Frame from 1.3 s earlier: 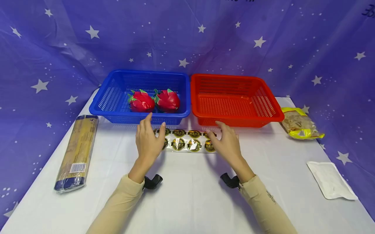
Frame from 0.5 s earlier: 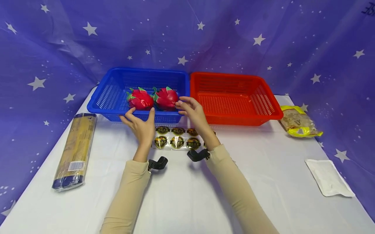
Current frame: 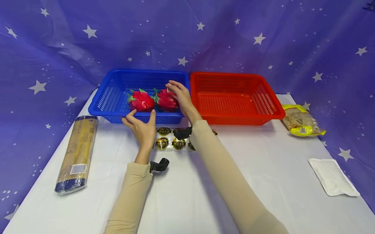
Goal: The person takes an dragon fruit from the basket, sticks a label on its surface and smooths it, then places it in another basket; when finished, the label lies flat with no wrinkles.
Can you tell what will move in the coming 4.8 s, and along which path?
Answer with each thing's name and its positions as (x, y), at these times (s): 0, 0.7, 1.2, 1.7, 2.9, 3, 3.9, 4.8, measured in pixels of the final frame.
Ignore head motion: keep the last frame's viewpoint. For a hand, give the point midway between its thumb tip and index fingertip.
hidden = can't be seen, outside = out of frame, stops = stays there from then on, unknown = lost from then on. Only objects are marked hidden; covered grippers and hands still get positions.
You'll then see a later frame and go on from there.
red dragon fruit with green leaves: (167, 100) (166, 100) (166, 99) (163, 100) (163, 101) (164, 101) (163, 99) (160, 84)
right hand: (167, 82) (165, 90) (167, 93) (167, 94) (164, 94) (164, 94) (165, 91) (167, 77)

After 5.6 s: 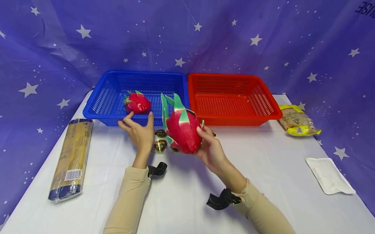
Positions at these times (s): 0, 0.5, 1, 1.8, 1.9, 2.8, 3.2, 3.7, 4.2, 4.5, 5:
red dragon fruit with green leaves: (184, 130) (191, 174) (187, 185) (173, 181) (172, 181) (172, 181) (170, 182) (175, 183) (178, 185) stops
right hand: (195, 126) (204, 170) (199, 180) (193, 183) (192, 183) (179, 170) (179, 170) (180, 170) (182, 171) stops

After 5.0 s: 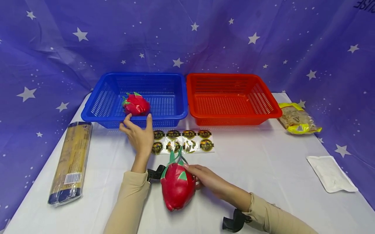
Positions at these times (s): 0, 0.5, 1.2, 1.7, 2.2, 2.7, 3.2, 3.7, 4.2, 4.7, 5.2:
left hand: (137, 114) (145, 129) (148, 135) (156, 139) (159, 140) stops
right hand: (183, 170) (199, 156) (201, 141) (199, 139) (194, 141) (194, 143) (193, 144) (193, 144) stops

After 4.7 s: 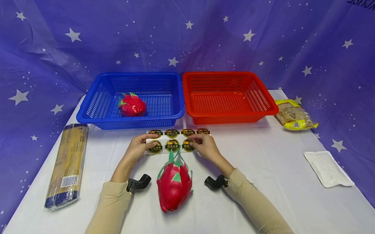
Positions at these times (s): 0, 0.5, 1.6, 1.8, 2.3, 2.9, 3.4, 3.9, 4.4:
red dragon fruit with green leaves: (175, 186) (175, 186) (175, 186) (175, 186) (175, 186) (176, 186) (179, 188) (179, 190) (178, 195)
left hand: (156, 140) (156, 140) (155, 141) (153, 140) (159, 149) (168, 171) (171, 175) (173, 177) (174, 181)

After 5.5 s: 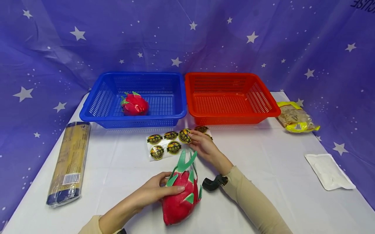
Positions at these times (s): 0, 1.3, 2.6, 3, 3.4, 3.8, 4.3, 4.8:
red dragon fruit with green leaves: (180, 197) (181, 171) (182, 169) (182, 168) stops
round black and gold label: (185, 136) (193, 136) (181, 181) (182, 179) (182, 179) (181, 178) (182, 176) (181, 175)
left hand: (177, 181) (177, 162) (181, 160) stops
right hand: (188, 134) (198, 132) (184, 176) (186, 175) (185, 173) (183, 169) (182, 168) (193, 161)

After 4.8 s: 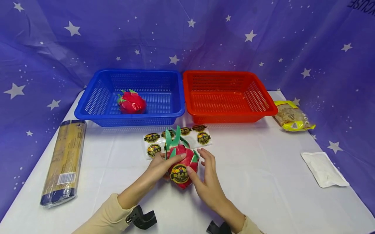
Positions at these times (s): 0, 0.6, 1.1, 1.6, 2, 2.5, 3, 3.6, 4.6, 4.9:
round black and gold label: (179, 174) (180, 174) (182, 174) (179, 173) (177, 172) (179, 173) (184, 173) (186, 173) (185, 171) (186, 170)
left hand: (177, 158) (179, 158) (180, 158) (180, 159) (177, 158) (179, 158) (184, 159) (185, 158) (183, 155) (183, 154)
right hand: (191, 160) (186, 164) (185, 163) (190, 161) (188, 160) (184, 163) (186, 161) (184, 163) (192, 155) (193, 153)

